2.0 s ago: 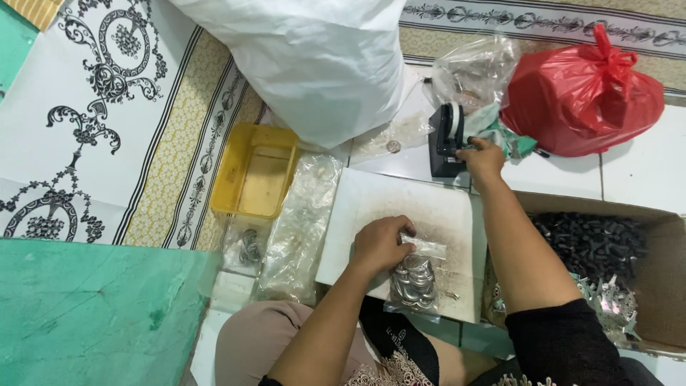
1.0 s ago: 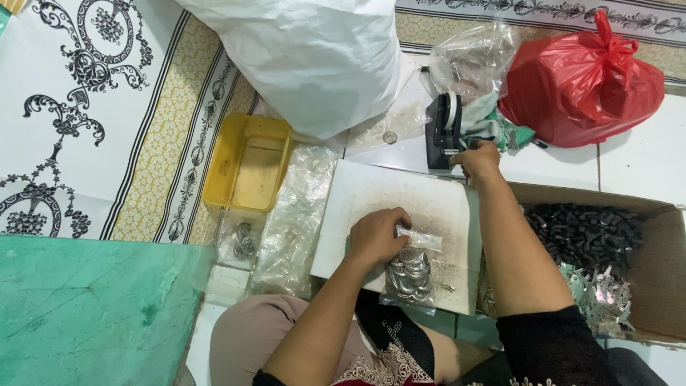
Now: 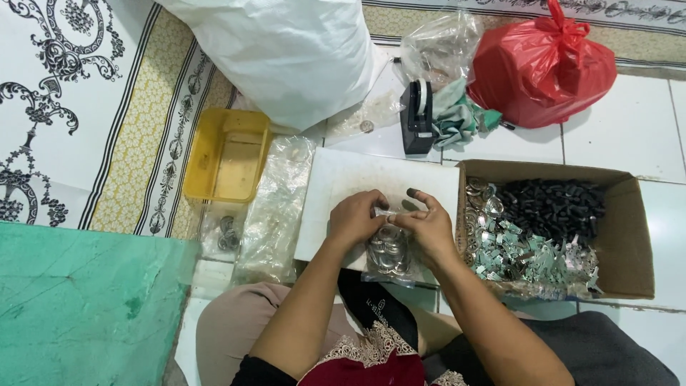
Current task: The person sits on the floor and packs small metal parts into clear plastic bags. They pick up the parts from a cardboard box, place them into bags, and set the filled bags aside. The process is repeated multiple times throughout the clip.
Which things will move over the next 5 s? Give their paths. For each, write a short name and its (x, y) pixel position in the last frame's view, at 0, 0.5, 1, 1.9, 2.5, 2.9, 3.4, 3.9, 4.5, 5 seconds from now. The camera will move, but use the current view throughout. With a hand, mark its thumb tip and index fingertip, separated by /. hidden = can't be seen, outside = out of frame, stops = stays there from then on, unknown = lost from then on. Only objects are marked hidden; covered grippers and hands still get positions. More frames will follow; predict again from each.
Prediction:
clear plastic bag of metal rings: (389, 247) (389, 246) (390, 246) (401, 218) (400, 240) (391, 242) (305, 244) (194, 251) (194, 255) (214, 259)
left hand: (387, 221)/(384, 208) (388, 220)/(384, 208) (384, 223)/(384, 209) (395, 217)/(382, 212) (394, 237)/(372, 222) (384, 217)/(371, 212) (285, 246)/(261, 214) (170, 251)/(145, 243) (197, 277)/(200, 260) (208, 267)/(206, 256)
right hand: (389, 220)/(410, 194) (393, 227)/(404, 194) (395, 219)/(400, 191) (425, 235)/(425, 226) (427, 236)/(435, 227) (406, 244)/(417, 230) (318, 251)/(319, 228) (197, 253)/(205, 234) (196, 272)/(201, 272) (332, 274)/(323, 269)

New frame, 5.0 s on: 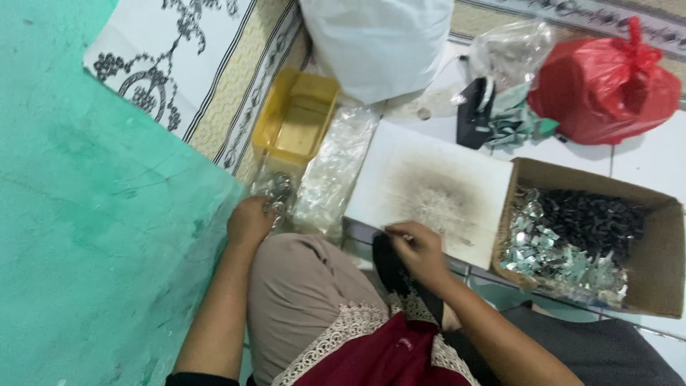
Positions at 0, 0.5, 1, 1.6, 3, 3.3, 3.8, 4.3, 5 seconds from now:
clear plastic bag of metal rings: (273, 204) (264, 191) stops
bunch of silver metal rings: hidden hidden hidden hidden (531, 221) (529, 220) (497, 225) (437, 194) (433, 191)
left hand: (270, 209)/(268, 200) (473, 218)/(488, 206) (504, 248)/(502, 237) (508, 237)/(507, 235) (536, 230)/(541, 212) (532, 230)/(531, 211) (515, 233)/(505, 213) (445, 198)/(435, 178) (399, 188)/(376, 166)
right hand: (394, 233)/(386, 226) (531, 245)/(534, 235) (510, 250)/(517, 226) (511, 243)/(511, 229) (547, 235)/(552, 220) (551, 231)/(560, 218) (517, 238)/(522, 221) (452, 203)/(456, 188) (464, 206)/(473, 187)

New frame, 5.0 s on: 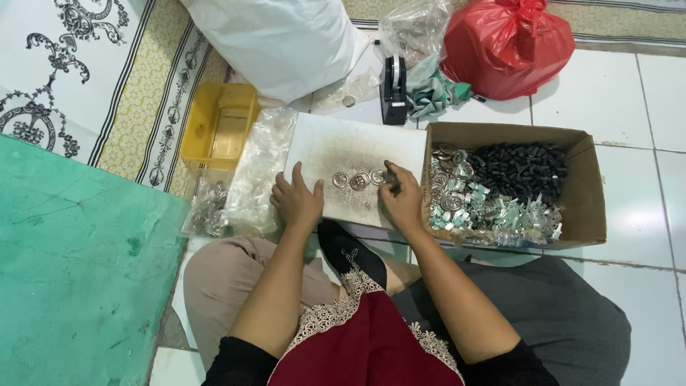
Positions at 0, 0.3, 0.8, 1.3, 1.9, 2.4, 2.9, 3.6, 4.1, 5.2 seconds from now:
bunch of silver metal rings: hidden hidden hidden hidden (458, 178) (379, 200) (361, 192) (364, 182) stops
left hand: (320, 181)/(296, 165) (337, 180)/(316, 153) (453, 197)/(451, 195) (445, 196)/(445, 198) (455, 181)/(457, 167) (389, 205)/(380, 190) (361, 195)/(359, 180) (352, 184)/(351, 172) (333, 170)/(334, 162) (442, 203)/(439, 188)
right hand: (384, 187)/(387, 167) (407, 179)/(409, 159) (454, 206)/(454, 193) (454, 199)/(456, 194) (462, 182)/(469, 171) (387, 211)/(392, 189) (369, 201)/(375, 189) (364, 189)/(373, 167) (394, 175)/(395, 161) (458, 209)/(461, 199)

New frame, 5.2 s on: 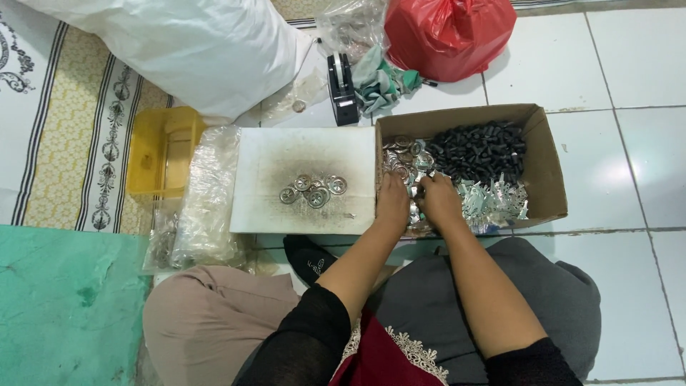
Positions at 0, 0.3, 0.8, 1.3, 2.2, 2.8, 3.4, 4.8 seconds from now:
bunch of silver metal rings: hidden hidden hidden hidden (344, 205) (301, 206) (294, 196) hidden
left hand: (402, 198)/(397, 183) (403, 193)/(401, 187) (404, 194)/(402, 184) (405, 189)/(405, 188) (348, 213)/(337, 199) (295, 207)/(288, 201) (280, 198)/(269, 183) (400, 211)/(394, 208)
right hand: (421, 201)/(422, 190) (421, 198)/(418, 193) (411, 188)/(405, 174) (411, 189)/(406, 180) (357, 220)/(359, 193) (307, 211)/(314, 202) (316, 191)/(315, 176) (403, 196)/(396, 177)

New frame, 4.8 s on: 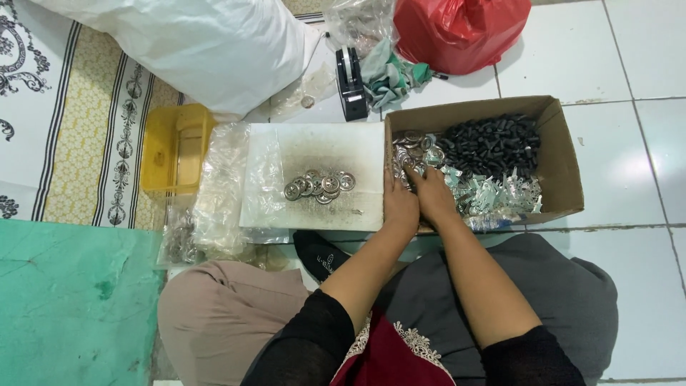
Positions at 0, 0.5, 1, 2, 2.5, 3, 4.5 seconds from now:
bunch of silver metal rings: hidden hidden hidden (358, 206) (322, 201) (313, 185) hidden
left hand: (411, 205)/(406, 202) (409, 203)/(404, 195) (410, 196)/(409, 188) (359, 207)/(356, 209) (320, 206)/(311, 198) (307, 188)/(299, 177) (411, 216)/(408, 203)
right hand: (414, 189)/(407, 171) (414, 189)/(411, 179) (411, 189)/(413, 183) (360, 213)/(362, 192) (330, 199)/(333, 190) (322, 180)/(323, 173) (412, 201)/(412, 187)

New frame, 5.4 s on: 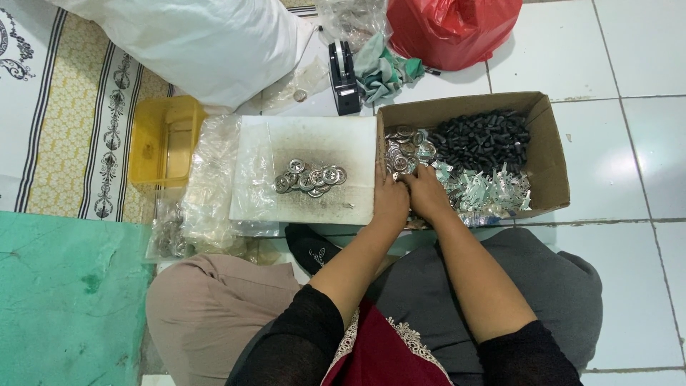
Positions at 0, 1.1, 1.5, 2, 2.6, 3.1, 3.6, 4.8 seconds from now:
bunch of silver metal rings: hidden (410, 172) (389, 179) (314, 191) (301, 174) hidden hidden hidden
left hand: (404, 197)/(399, 192) (407, 179)/(403, 161) (389, 189)/(379, 168) (310, 199)/(296, 179) (289, 180)/(286, 163) (288, 181)/(287, 168) (405, 211)/(408, 207) (412, 184)/(406, 178)
right hand: (403, 190)/(401, 181) (415, 174)/(423, 163) (402, 183)/(405, 165) (326, 201)/(326, 180) (324, 179)/(310, 165) (384, 168)/(376, 154) (417, 188)/(409, 179) (422, 184)/(422, 177)

